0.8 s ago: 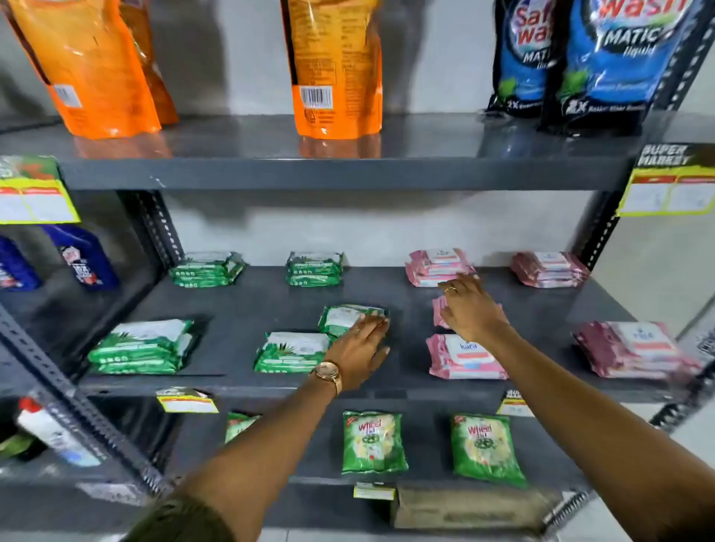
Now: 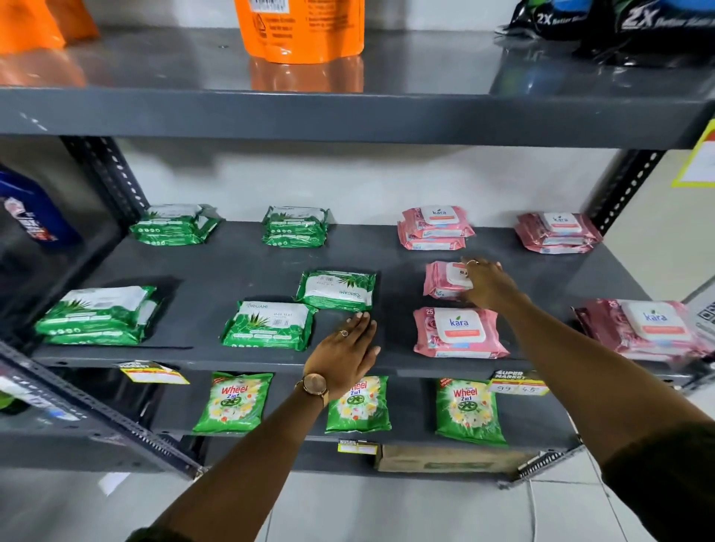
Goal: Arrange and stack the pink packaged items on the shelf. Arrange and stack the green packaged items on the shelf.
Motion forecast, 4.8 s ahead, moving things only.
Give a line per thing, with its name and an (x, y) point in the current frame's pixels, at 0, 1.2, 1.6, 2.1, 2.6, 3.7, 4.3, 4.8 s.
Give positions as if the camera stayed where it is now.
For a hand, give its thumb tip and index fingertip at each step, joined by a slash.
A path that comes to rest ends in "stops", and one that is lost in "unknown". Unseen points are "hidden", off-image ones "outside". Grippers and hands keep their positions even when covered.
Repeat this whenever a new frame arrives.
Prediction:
pink Kara wipes pack: (455, 279) (456, 310) (462, 321) stops
green wipes pack: (337, 289) (337, 289) (337, 289) (337, 289) (336, 288) (277, 312) (275, 314) (272, 315)
left hand: (376, 344)/(368, 334) (378, 347)/(365, 330) (379, 346)/(367, 328) (380, 348)/(368, 327) (355, 310)/(354, 290) (267, 340)/(272, 279) (249, 294)/(273, 278) (276, 341)/(282, 298)
right hand: (460, 297)/(468, 264) (468, 290)/(466, 264) (477, 326)/(447, 281) (454, 338)/(460, 293) (409, 306)/(416, 274) (338, 343)/(366, 315) stops

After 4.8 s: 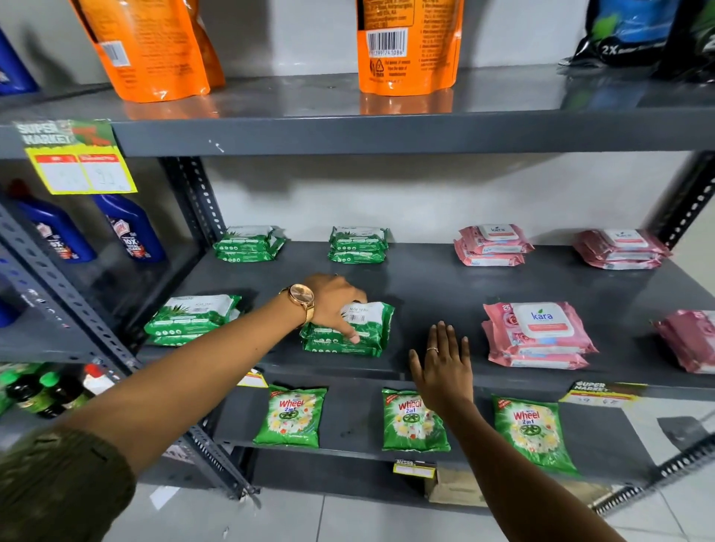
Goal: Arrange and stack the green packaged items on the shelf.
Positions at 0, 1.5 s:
left hand: (361, 343)/(360, 306) (370, 325)/(351, 294)
right hand: (416, 353)/(437, 325) (519, 314)/(538, 295)

